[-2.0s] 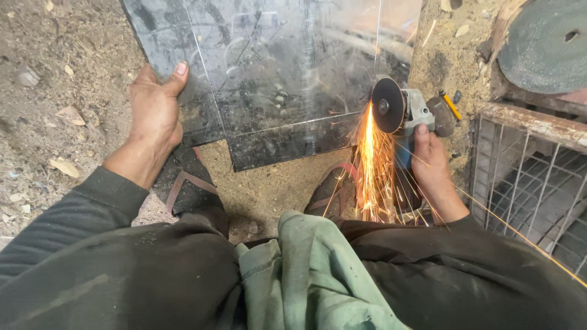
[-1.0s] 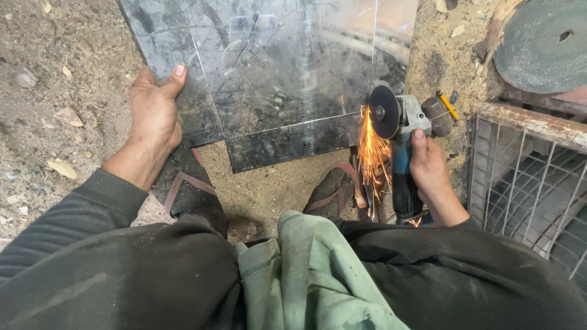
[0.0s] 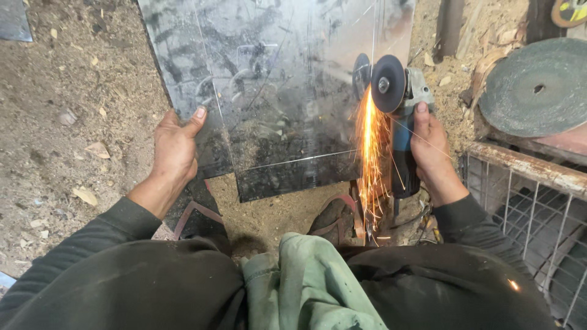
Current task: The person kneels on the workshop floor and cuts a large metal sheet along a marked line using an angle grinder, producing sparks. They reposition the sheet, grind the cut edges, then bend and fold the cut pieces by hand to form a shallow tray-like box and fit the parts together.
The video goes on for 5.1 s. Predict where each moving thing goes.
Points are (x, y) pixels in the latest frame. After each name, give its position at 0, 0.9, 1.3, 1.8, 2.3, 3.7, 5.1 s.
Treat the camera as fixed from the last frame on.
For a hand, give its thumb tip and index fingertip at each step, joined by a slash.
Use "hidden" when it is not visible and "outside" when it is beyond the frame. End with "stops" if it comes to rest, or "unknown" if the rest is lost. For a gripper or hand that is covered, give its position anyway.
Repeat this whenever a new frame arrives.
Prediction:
notched shiny metal sheet: (284, 60) (288, 52) (288, 44) (291, 28) (286, 20) outside (290, 58)
blue angle grinder: (405, 121) (406, 136) (412, 112) (417, 70) (417, 42) outside (411, 135)
left hand: (202, 109)/(198, 100) (207, 105)/(203, 99) (209, 104)/(201, 112) (209, 108)/(204, 100) (205, 110)/(201, 100) (203, 98)/(202, 101) (209, 112)/(206, 104)
right hand: (422, 107)/(403, 126) (423, 117)/(406, 136) (432, 91)/(409, 113) (439, 47)/(414, 67) (443, 12)/(414, 38) outside (426, 113)/(414, 130)

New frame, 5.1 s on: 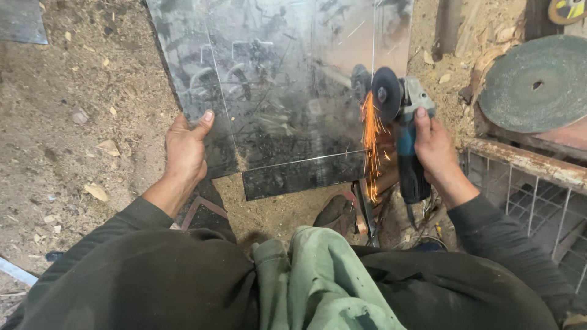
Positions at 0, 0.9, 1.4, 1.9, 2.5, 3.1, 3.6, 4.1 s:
notched shiny metal sheet: (289, 60) (290, 45) (283, 7) outside (289, 24) (248, 58) (272, 47) (274, 40)
blue angle grinder: (407, 133) (409, 130) (416, 15) outside (418, 55) (452, 156) (456, 159) (439, 159)
left hand: (211, 112)/(208, 105) (211, 112)/(207, 102) (205, 108)/(203, 102) (205, 105)/(203, 96) (207, 112)/(205, 102) (207, 142)/(193, 131) (303, 180)/(304, 185) outside
right hand: (421, 112)/(409, 129) (426, 106)/(404, 124) outside/(409, 11) outside (440, 19)/(410, 46) (484, 136)/(452, 144) (487, 144)/(456, 151) (464, 142)/(442, 157)

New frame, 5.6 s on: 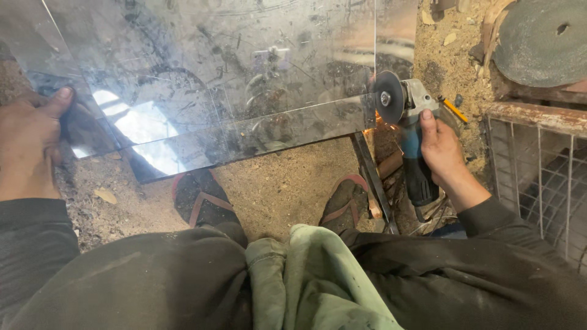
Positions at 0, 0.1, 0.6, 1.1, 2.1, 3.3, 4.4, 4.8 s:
notched shiny metal sheet: (225, 50) (224, 49) (222, 46) (220, 44) (214, 24) (211, 23) (225, 22) outside
blue angle grinder: (412, 136) (413, 131) (413, 116) (414, 93) (415, 16) outside (423, 122) (445, 104)
left hand: (69, 88)/(63, 108) (66, 87)/(63, 107) (67, 85)/(71, 108) (68, 91)/(68, 110) (63, 80)/(63, 95) (60, 80)/(62, 94) (54, 83)/(55, 93) (83, 104)/(95, 117)
right hand: (427, 113)/(412, 131) (429, 108)/(412, 127) (431, 90)/(416, 112) (433, 66)/(417, 89) outside/(416, 19) outside (450, 99)/(419, 118) (483, 80)/(444, 93)

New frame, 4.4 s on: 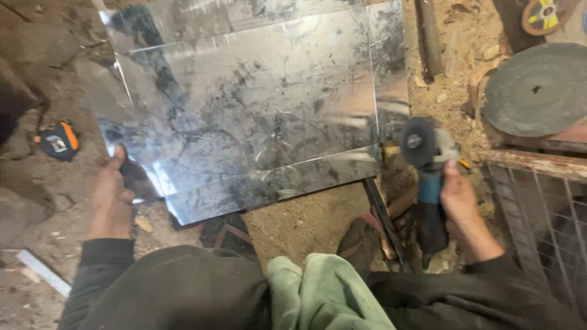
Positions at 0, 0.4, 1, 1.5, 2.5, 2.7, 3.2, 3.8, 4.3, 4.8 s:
notched shiny metal sheet: (257, 99) (244, 68) (283, 75) (282, 63) (300, 109) (300, 108) (299, 99) (298, 93) (297, 78) (297, 73)
blue angle grinder: (430, 182) (448, 166) (448, 171) (440, 177) (408, 193) (410, 193) (408, 163) (411, 177) (407, 135) (405, 118)
left hand: (120, 149)/(118, 156) (137, 164)/(144, 174) (302, 200)/(308, 211) (192, 106)/(171, 106) (230, 129)/(228, 129) (230, 127)/(227, 132) (230, 126)/(229, 125) (229, 126)/(228, 129) (229, 125)/(224, 123) (228, 125)/(226, 128)
right hand: (452, 162)/(427, 177) (480, 147)/(447, 156) (482, 152)/(446, 163) (467, 157)/(438, 162) (421, 177)/(411, 191) (420, 175)/(415, 189) (420, 143)/(413, 158) (420, 155)/(419, 173) (416, 111)/(410, 130) (418, 96)/(407, 119)

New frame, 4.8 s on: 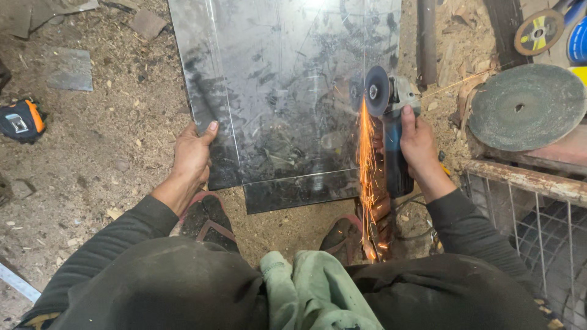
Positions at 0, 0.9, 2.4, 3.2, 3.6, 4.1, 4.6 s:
notched shiny metal sheet: (291, 73) (285, 64) (283, 46) (284, 36) (273, 48) (247, 58) (271, 76)
blue angle grinder: (393, 130) (391, 150) outside outside outside (466, 86) (457, 98)
left hand: (215, 122)/(212, 124) (213, 123)/(213, 122) (209, 114)/(211, 114) (208, 110)/(211, 113) (197, 126)/(201, 129) (206, 157)/(210, 153) (291, 191)/(289, 202)
right hand: (409, 110)/(395, 131) (405, 126)/(400, 142) outside outside outside (505, 65)/(456, 89) (452, 108)/(440, 115)

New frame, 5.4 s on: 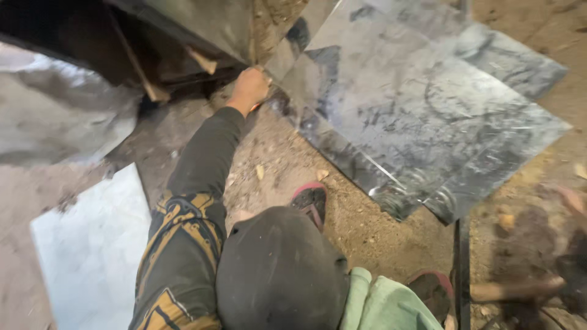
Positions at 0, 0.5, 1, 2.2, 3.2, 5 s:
notched shiny metal sheet: (413, 105) (396, 101) (384, 114) (350, 88) (384, 114) (383, 106)
long dark metal bar: (462, 238) (462, 238) (462, 238) (547, 218) (560, 205) (580, 158)
left hand: (272, 77)/(262, 71) (285, 52)/(269, 47) (256, 98)/(254, 109) (220, 85)/(222, 103) (349, 81)/(343, 50) unknown
right hand: (526, 175)/(552, 186) (525, 144)/(518, 150) (557, 101)/(549, 101) (533, 223)/(550, 222) (535, 168)/(533, 182) (519, 194)/(547, 192)

